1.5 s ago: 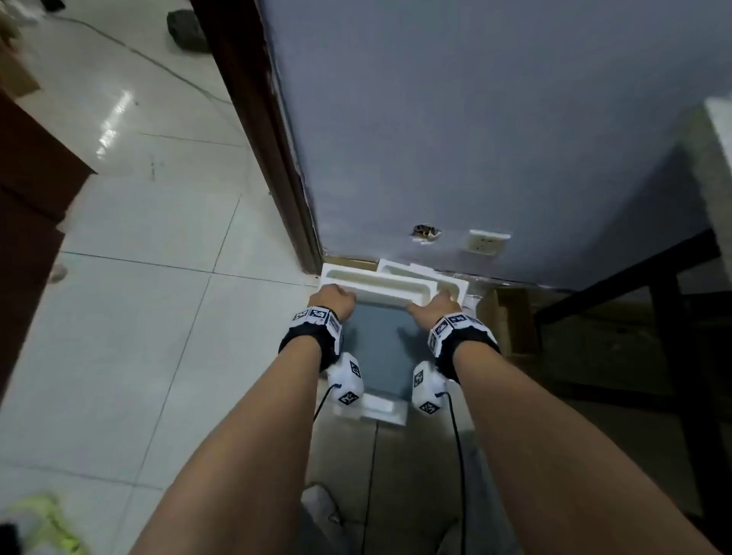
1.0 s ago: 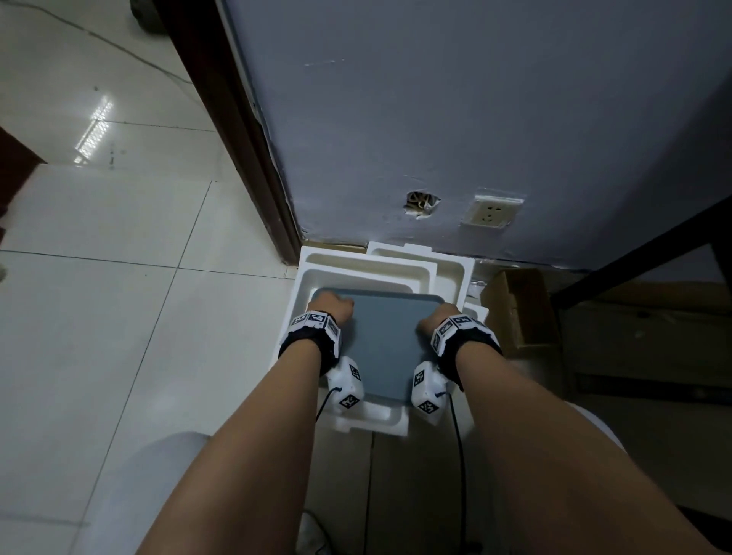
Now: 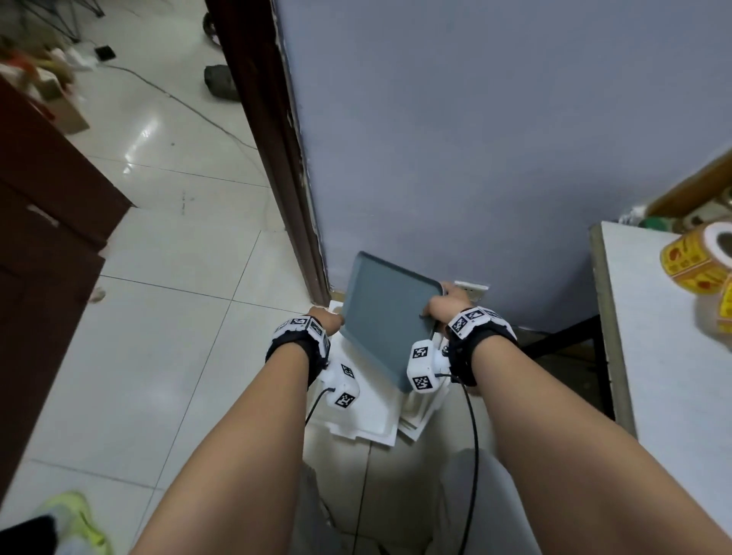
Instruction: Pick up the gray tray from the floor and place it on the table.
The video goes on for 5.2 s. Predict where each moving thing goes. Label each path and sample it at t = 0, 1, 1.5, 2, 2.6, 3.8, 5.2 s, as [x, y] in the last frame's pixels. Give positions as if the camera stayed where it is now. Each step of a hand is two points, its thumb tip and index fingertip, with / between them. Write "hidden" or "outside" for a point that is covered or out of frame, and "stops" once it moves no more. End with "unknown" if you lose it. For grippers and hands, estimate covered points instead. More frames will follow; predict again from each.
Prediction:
gray tray: [389, 317] [472, 245] outside outside outside outside outside
left hand: [342, 319]/[327, 321] [382, 263]/[381, 259] [595, 214]/[593, 197] outside outside outside outside
right hand: [420, 316]/[423, 295] [569, 227]/[563, 231] outside outside outside outside outside

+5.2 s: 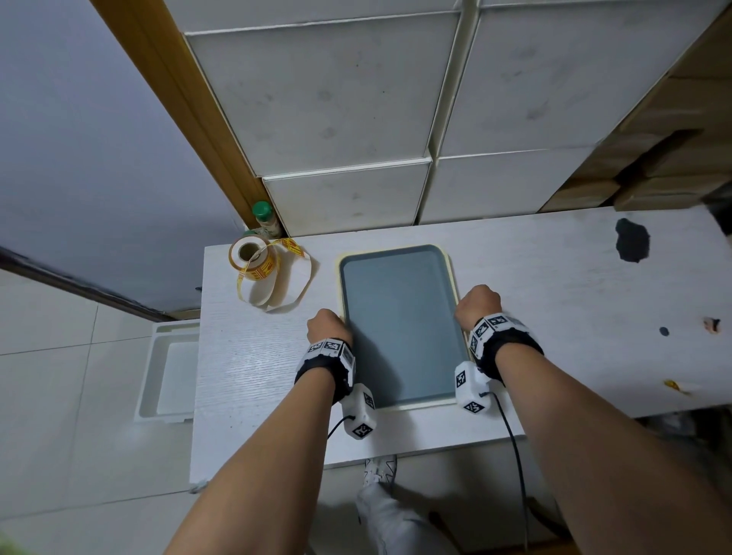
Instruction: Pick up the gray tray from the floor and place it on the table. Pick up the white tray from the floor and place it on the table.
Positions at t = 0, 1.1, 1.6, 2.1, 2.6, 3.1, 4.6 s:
gray tray: [401, 324] [403, 341] stops
white plastic tray: [172, 375] [172, 375] [172, 375] [172, 375] [172, 375] [179, 375] [47, 357]
left hand: [341, 330]/[342, 332] [349, 326]/[336, 336] [191, 340]/[197, 345] [24, 396]/[39, 403] [109, 384]/[109, 393] [148, 388]/[138, 393] outside
right hand: [467, 312]/[467, 315] [458, 307]/[469, 296] [266, 300]/[271, 304] [101, 359]/[112, 364] [165, 366]/[173, 371] [203, 376]/[216, 375] [129, 336]/[148, 327]

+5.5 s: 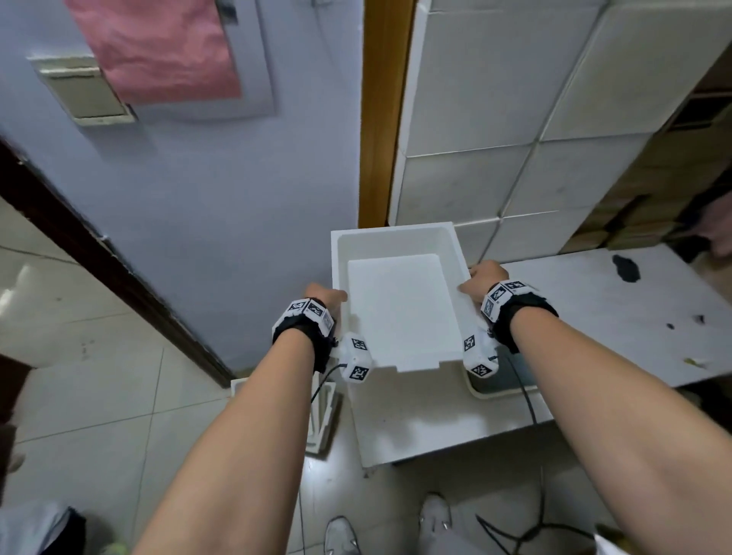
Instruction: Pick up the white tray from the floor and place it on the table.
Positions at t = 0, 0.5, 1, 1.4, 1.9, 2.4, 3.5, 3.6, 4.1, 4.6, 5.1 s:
white plastic tray: [401, 298] [488, 282] [499, 328] [499, 333] [495, 333] [488, 326] stops
white plastic tray: [315, 412] [315, 412] [315, 412] [315, 412] [315, 412] [315, 412] [315, 412] [315, 412] [315, 412] [252, 420] [225, 402]
left hand: [345, 299]/[334, 304] [450, 285]/[435, 289] [462, 335]/[446, 341] [464, 336]/[452, 339] [463, 339]/[447, 347] [451, 316]/[443, 322] [203, 407]/[209, 413] [206, 410]/[211, 414] [234, 415]/[232, 419] [242, 421]/[229, 421] [217, 404]/[200, 402]
right hand: [462, 288]/[467, 283] [544, 272]/[545, 275] [552, 313]/[555, 316] [553, 324]/[548, 324] [548, 321]/[551, 323] [540, 279]/[543, 273] [276, 367]/[280, 372] [275, 376]/[280, 378] [292, 397]/[300, 396] [300, 402]/[311, 394] [293, 377]/[297, 374]

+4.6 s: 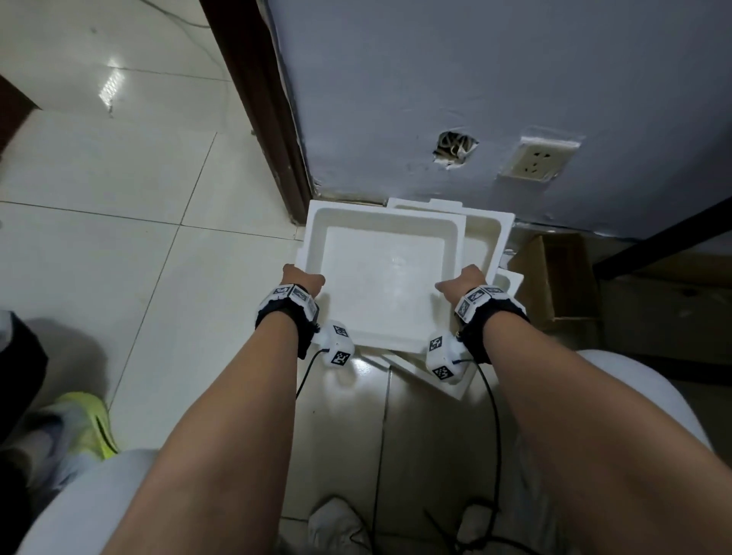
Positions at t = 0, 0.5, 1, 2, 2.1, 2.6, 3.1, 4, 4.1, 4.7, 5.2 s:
white plastic tray: [381, 277] [393, 229] [495, 193] hidden hidden hidden hidden hidden hidden outside outside
left hand: [318, 283]/[294, 275] [285, 206]/[243, 191] outside unknown
right hand: [443, 287]/[464, 280] [521, 202]/[521, 202] outside unknown

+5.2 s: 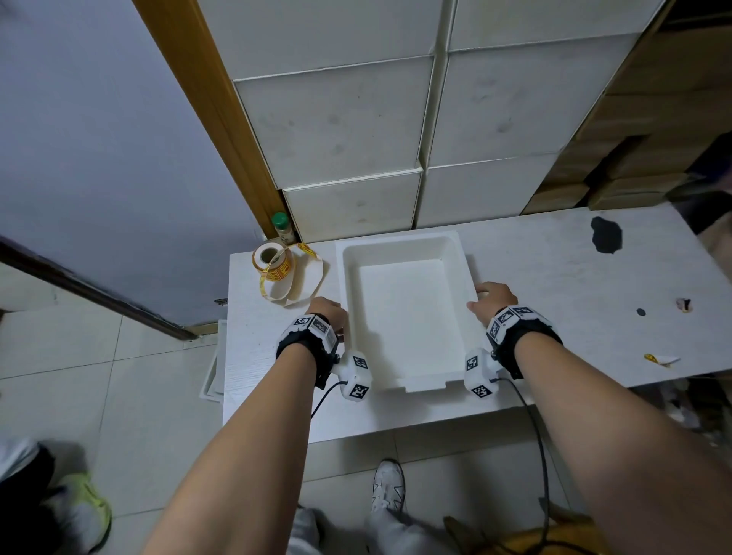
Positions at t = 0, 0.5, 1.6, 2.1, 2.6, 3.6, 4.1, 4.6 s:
white plastic tray: [218, 358] [218, 358] [218, 358] [218, 358] [231, 364] [162, 375] [128, 360] [132, 340]
left hand: [340, 323]/[351, 319] [322, 314]/[327, 316] [95, 377]/[99, 381] [180, 362]/[184, 363] [199, 367]/[201, 370] [131, 360]/[136, 335] [80, 368]/[83, 367] [75, 379]/[75, 381]
right hand: [474, 305]/[473, 298] [462, 286]/[481, 277] [168, 337]/[175, 339] [221, 348]/[240, 333] [248, 360]/[254, 355] [148, 344]/[141, 344] [142, 303]/[159, 275] [187, 334]/[203, 328]

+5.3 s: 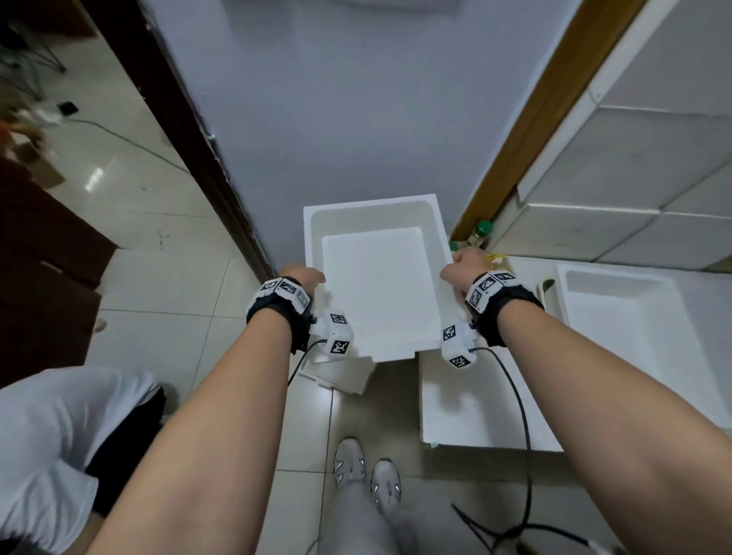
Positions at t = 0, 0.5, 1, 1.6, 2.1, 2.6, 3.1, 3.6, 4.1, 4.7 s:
white plastic tray: [379, 278] [458, 270] [630, 292] [633, 333] [611, 341] [604, 342] [604, 343] [619, 336] [619, 336] hidden
left hand: [322, 274]/[312, 276] [404, 251]/[389, 252] [593, 278]/[564, 271] [596, 328]/[575, 321] [580, 343]/[556, 319] [581, 342]/[562, 327] [585, 340]/[582, 340] [496, 306]/[494, 312] [315, 312]/[311, 316] [304, 345]/[303, 350]
right hand: [449, 274]/[445, 275] [537, 263]/[531, 261] outside/[728, 295] outside [726, 354]/[711, 344] [711, 354]/[696, 338] [711, 357]/[701, 350] [613, 282]/[609, 269] [397, 289]/[396, 282] [351, 338]/[363, 334]

